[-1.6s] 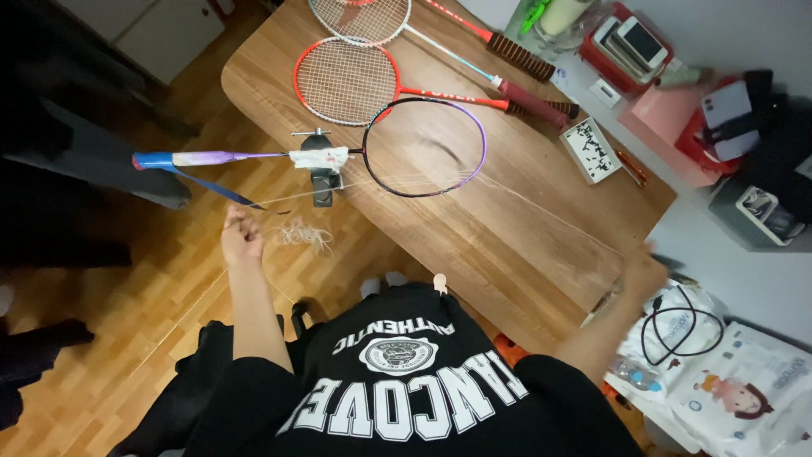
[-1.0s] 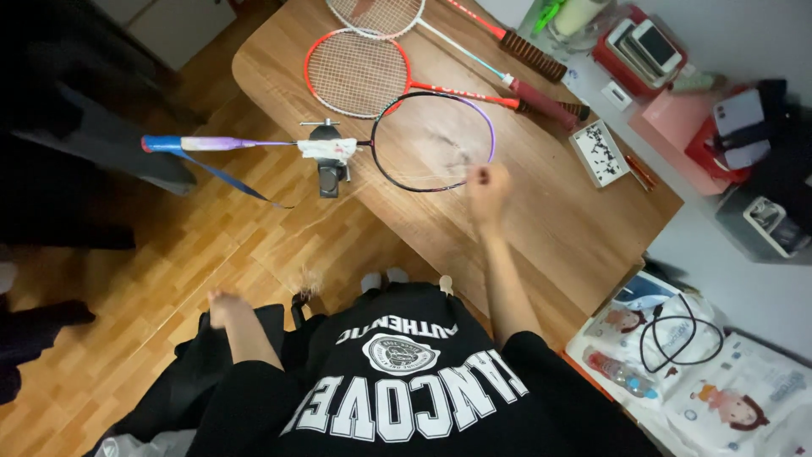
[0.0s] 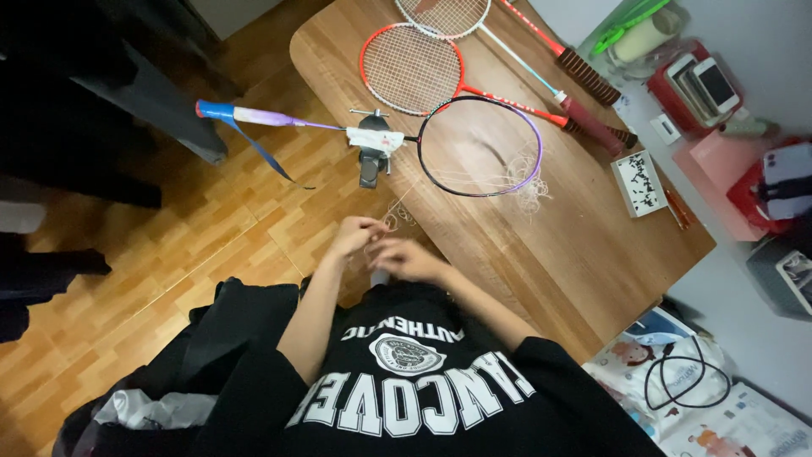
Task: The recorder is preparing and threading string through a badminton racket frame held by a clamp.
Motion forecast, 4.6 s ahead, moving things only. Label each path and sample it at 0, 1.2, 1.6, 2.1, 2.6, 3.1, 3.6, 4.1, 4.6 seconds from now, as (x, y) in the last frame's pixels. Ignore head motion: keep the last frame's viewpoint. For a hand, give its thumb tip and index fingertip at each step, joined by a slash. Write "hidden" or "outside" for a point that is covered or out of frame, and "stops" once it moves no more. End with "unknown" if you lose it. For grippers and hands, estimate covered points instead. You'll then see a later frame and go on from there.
left hand: (384, 228)/(389, 228) (349, 227)/(357, 223) (349, 226)/(356, 224) (316, 225)/(322, 221) (269, 265)/(268, 271) (378, 214)/(382, 208) (358, 203)/(363, 201) (347, 194)/(353, 190) (331, 199)/(336, 195)
right hand: (378, 268)/(374, 268) (625, 270)/(637, 252) (536, 202)/(542, 199) (606, 255)/(605, 252) (397, 194)/(388, 193) (397, 259)/(389, 252) (532, 184)/(538, 188) (616, 271)/(643, 262) (520, 213)/(522, 209)

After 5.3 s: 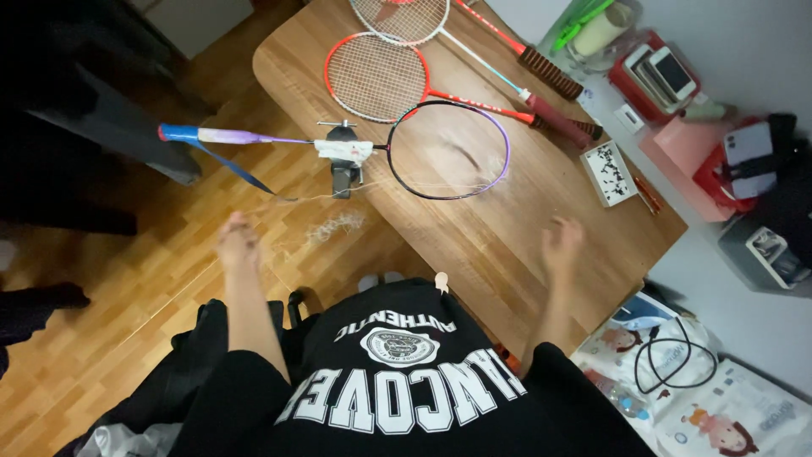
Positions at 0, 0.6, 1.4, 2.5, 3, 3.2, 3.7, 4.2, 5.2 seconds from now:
white racket string: (425, 184) (442, 180) (439, 182) (433, 183) (438, 182) (439, 184) (438, 183) (451, 184) (473, 189)
left hand: (229, 214)/(239, 211) (273, 277)/(262, 272) (381, 195)/(384, 194) (361, 195)/(367, 193) (362, 191)/(369, 189) (361, 191)/(368, 189) (362, 191)/(369, 187) (359, 188)/(366, 185) (390, 190)/(396, 192)
right hand: (546, 229)/(555, 218) (376, 182)/(367, 192) (495, 179)/(510, 185) (521, 200)/(526, 200) (528, 204)/(540, 199) (497, 192)/(506, 187) (559, 217)/(565, 207) (579, 226)/(581, 226) (531, 213)/(535, 205)

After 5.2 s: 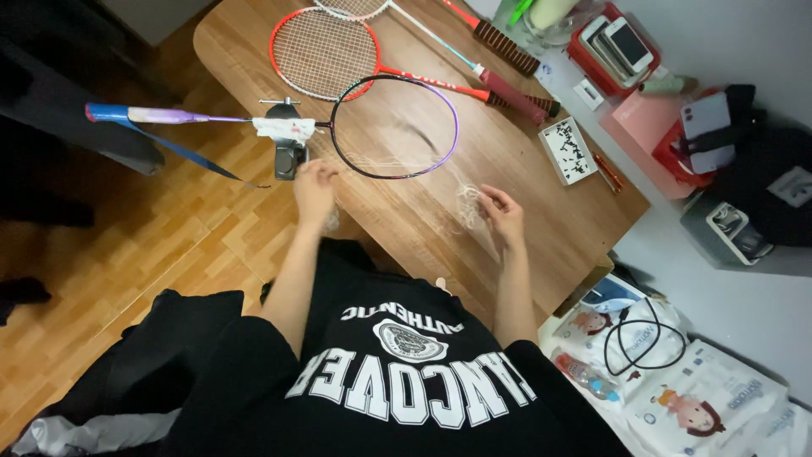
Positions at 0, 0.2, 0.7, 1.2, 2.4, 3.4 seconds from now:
white racket string: (419, 171) (436, 194) (454, 216) (454, 197) (382, 172) (329, 249)
left hand: (333, 174)/(340, 176) (405, 213)/(411, 199) (459, 210)/(454, 203) (437, 201)/(434, 199) (350, 203)/(362, 195) (294, 204)/(308, 200)
right hand: (478, 195)/(483, 187) (470, 195)/(472, 191) (462, 205)/(463, 202) (493, 177)/(491, 179) (393, 174)/(396, 160) (331, 234)/(330, 233)

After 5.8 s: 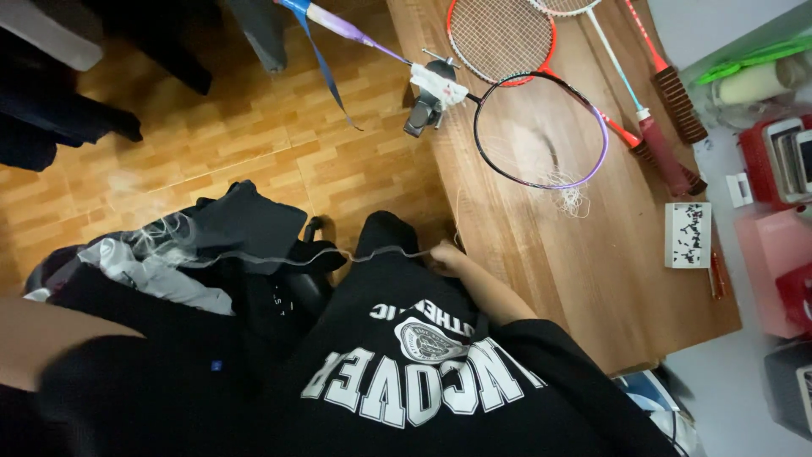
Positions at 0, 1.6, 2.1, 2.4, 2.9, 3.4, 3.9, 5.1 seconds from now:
white racket string: (355, 258) (467, 198) (501, 178) (484, 173) (507, 146) (463, 202) (446, 221) (580, 227)
left hand: outside/(5, 114) (342, 257)/(341, 261) (188, 107)/(199, 138) (174, 68)/(191, 63) (473, 89)/(483, 110) (608, 353)/(621, 369) (566, 328)/(608, 291) (557, 175)/(551, 183)
right hand: (425, 254)/(427, 259) (441, 257)/(444, 256) (495, 227)/(492, 228) (452, 231)/(457, 186) (458, 223)/(473, 184) (569, 207)/(584, 198) (559, 191)/(563, 192) (630, 308)/(623, 304)

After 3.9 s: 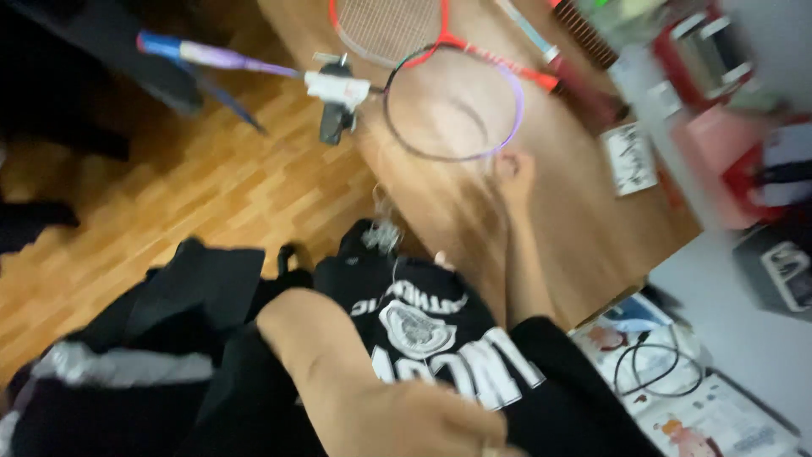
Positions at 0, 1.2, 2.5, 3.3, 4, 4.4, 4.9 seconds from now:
white racket string: (383, 228) (527, 182) (467, 177) (421, 152) (438, 159) (467, 159) (495, 175)
left hand: (480, 332)/(511, 281) (490, 138)/(488, 147) (492, 137)/(493, 140) (312, 149)/(314, 141) (322, 169)/(323, 159) (485, 182)/(487, 172) (494, 177)/(489, 174)
right hand: (497, 153)/(502, 152) (597, 245)/(590, 242) (497, 154)/(510, 138) (500, 185)/(507, 181) (501, 153)/(520, 140) (497, 164)/(503, 154) (518, 170)/(518, 163)

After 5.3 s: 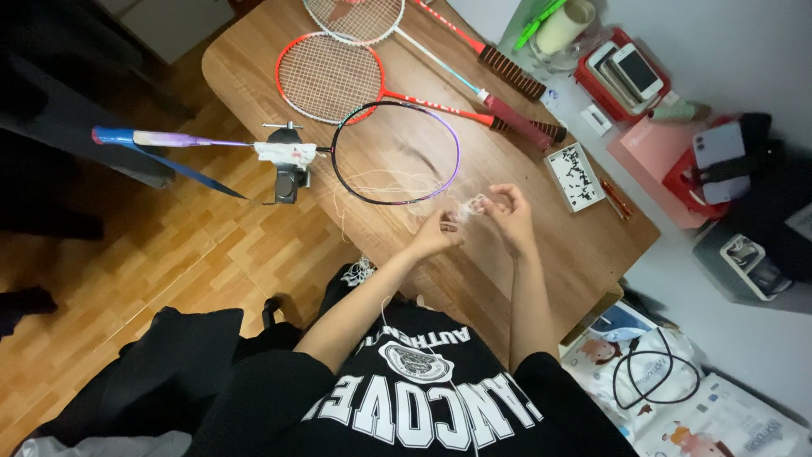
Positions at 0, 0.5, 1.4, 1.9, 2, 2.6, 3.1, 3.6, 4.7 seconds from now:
white racket string: (462, 212) (437, 200) (454, 199) (460, 212) (461, 217) (453, 206) (444, 211) (449, 230) (489, 272)
left hand: (467, 237)/(455, 211) (449, 232)/(453, 225) (458, 209)/(454, 199) (445, 207)/(446, 200) (435, 202)/(444, 201) (427, 203)/(436, 199) (449, 243)/(450, 227) (448, 222)/(448, 220) (434, 257)/(439, 260)
right hand: (481, 200)/(492, 190) (448, 199)/(459, 194) (457, 202)/(463, 196) (475, 215)/(470, 213) (494, 216)/(489, 214) (635, 254)/(628, 262) (467, 222)/(468, 222) (458, 243)/(459, 240) (673, 266)/(670, 269)

